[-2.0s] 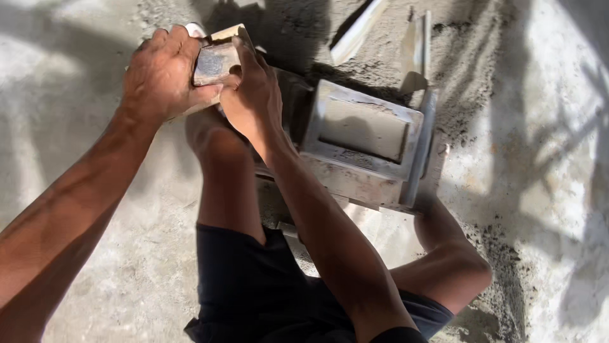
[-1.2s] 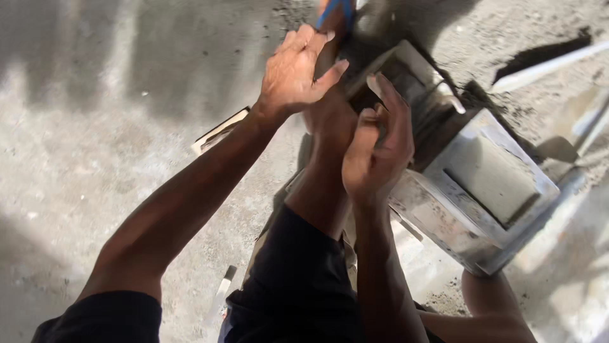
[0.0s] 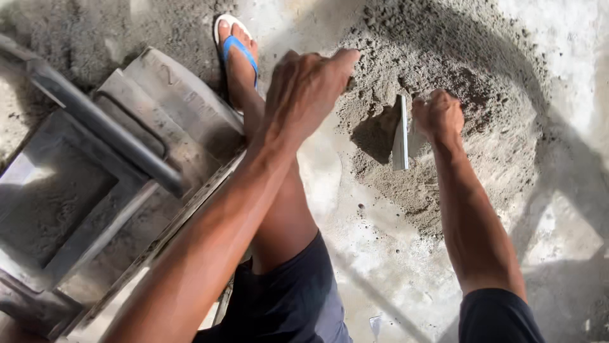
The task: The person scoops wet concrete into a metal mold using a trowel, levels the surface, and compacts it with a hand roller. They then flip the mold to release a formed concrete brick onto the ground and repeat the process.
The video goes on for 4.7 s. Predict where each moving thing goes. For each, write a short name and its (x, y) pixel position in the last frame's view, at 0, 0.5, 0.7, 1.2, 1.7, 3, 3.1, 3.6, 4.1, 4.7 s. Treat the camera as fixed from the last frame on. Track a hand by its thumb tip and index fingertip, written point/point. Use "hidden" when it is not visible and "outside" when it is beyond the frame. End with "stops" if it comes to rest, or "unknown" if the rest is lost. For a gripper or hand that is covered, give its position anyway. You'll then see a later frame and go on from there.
flat metal scraper plate: (401, 131) (413, 191) (367, 203) (417, 191) (356, 94) outside (2, 218) (37, 134) (15, 192) outside
left hand: (347, 73)/(350, 72) (427, 155)/(418, 147) (430, 148)/(418, 141) (450, 136)/(439, 126) (185, 85)/(183, 52) outside outside outside outside outside
right hand: (412, 107)/(428, 106) (399, 205)/(408, 207) (359, 206)/(360, 218) (406, 196)/(411, 205) (347, 124)/(369, 128) (24, 230)/(19, 167) (30, 207)/(18, 140) (71, 137)/(83, 99) (36, 185)/(73, 156) outside/(10, 245)

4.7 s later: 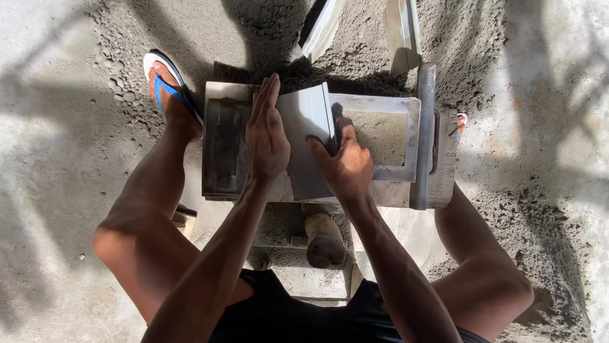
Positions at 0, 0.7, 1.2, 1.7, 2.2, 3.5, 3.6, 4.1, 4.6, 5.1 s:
flat metal scraper plate: (308, 138) (434, 117) (388, 102) (432, 145) (414, 149) (453, 284) (480, 286) hidden hidden hidden
dark metal press lid: (225, 146) (225, 146) (225, 146) (225, 146) (225, 146) (225, 146) (225, 146) (225, 146) (225, 146) (236, 135)
left hand: (269, 111)/(278, 80) (331, 117)/(335, 91) (327, 121)/(330, 93) (292, 121)/(302, 88) (327, 124)/(337, 93) (519, 306)/(512, 293) (534, 306)/(526, 292) (554, 245)/(538, 239) (245, 139)/(219, 136) (251, 141)/(221, 134)
right hand: (308, 145)/(333, 144) (442, 129)/(464, 133) (410, 112)/(424, 92) (407, 141)/(434, 142) (415, 153)/(458, 141) (467, 323)/(472, 315) (493, 326)/(499, 315) (540, 264)/(535, 263) (355, 161)/(356, 169) (471, 170)/(470, 172)

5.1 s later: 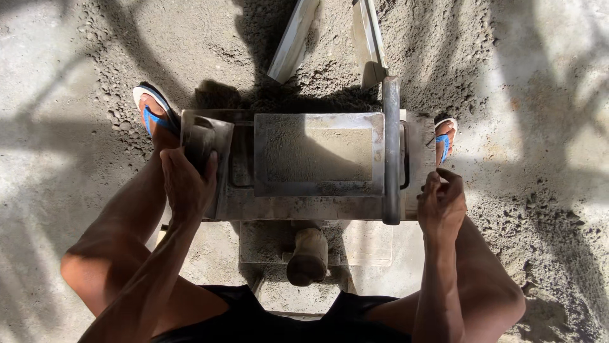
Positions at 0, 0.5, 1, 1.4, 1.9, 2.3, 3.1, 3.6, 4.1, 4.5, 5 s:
dark metal press lid: (205, 157) (329, 155) (327, 156) (321, 159) (306, 160) (309, 153) (308, 160) (310, 152) stops
gray metal pipe: (391, 151) (393, 153) (394, 154) (404, 204) (331, 194) (341, 186) (332, 206) (327, 193) (339, 210) (318, 213) (332, 210)
left hand: (219, 161)/(191, 157) (341, 182)/(337, 151) (343, 179)/(342, 145) (347, 180)/(343, 136) (302, 194)/(292, 137) (302, 197)/(293, 140) (301, 191)/(293, 138) (299, 191)/(294, 137) (302, 192)/(290, 137) stops
right hand: (433, 178)/(435, 179) (413, 178)/(405, 182) (413, 182)/(407, 176) (408, 185)/(414, 175) (321, 194)/(327, 190) (328, 182)/(334, 189) (334, 191)/(332, 194) (328, 173)/(319, 187) (336, 182)/(331, 201) (325, 180)/(325, 187) (329, 181)/(326, 203)

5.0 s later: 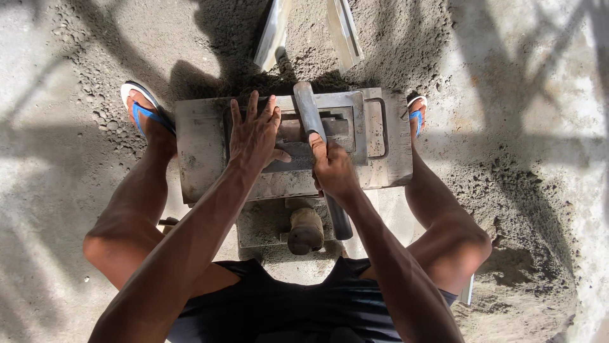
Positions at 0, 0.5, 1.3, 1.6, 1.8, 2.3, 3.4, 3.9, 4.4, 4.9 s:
metal brick mold with handles: (297, 131) (297, 131) (306, 140) (305, 137) (306, 129) (299, 97) (315, 220) (295, 223) stops
dark metal press lid: (297, 131) (298, 138) (306, 137) (306, 137) (306, 130) (299, 98) (320, 275) (308, 258) stops
gray metal pipe: (323, 160) (318, 173) (399, 144) (386, 140) stops
gray concrete brick: hidden hidden hidden hidden hidden hidden (318, 242) (303, 235) stops
left hand: (289, 167)/(277, 117) (293, 163)/(278, 115) (227, 108)/(233, 126) (226, 109)/(231, 128) (228, 109)/(225, 130) (225, 72)/(224, 95) (258, 215)/(261, 229) (246, 224)/(246, 234) (179, 133)/(181, 121) (258, 183)/(262, 180)
right hand: (316, 149)/(315, 170) (309, 151)/(307, 177) (389, 138)/(403, 143) (389, 124)/(392, 119) (374, 102)/(370, 107) (371, 80)/(363, 80) (370, 212)/(357, 218) (365, 197)/(363, 197) (221, 217)/(195, 205) (288, 162)/(276, 148)

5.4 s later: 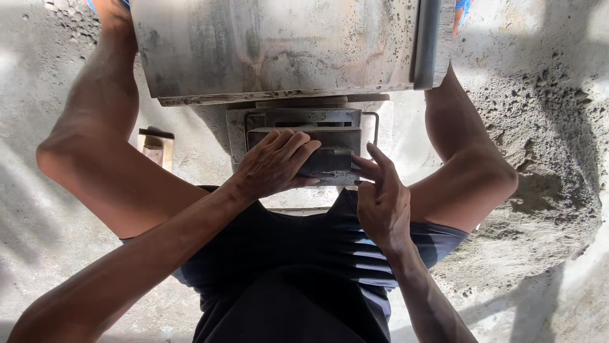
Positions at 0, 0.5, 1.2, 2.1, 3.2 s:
dark metal press lid: (309, 158) (259, 81) (137, 1) (137, 1) hidden
gray concrete brick: (306, 132) (306, 132) (306, 132) (286, 104) hidden
left hand: (318, 186)/(314, 149) (275, 111)/(252, 73) (173, 28)/(150, 21) (190, 70)/(234, 86) unknown
right hand: (370, 190)/(368, 149) (306, 83)/(289, 34) (258, 18)/outside (360, 79)/(339, 87) unknown

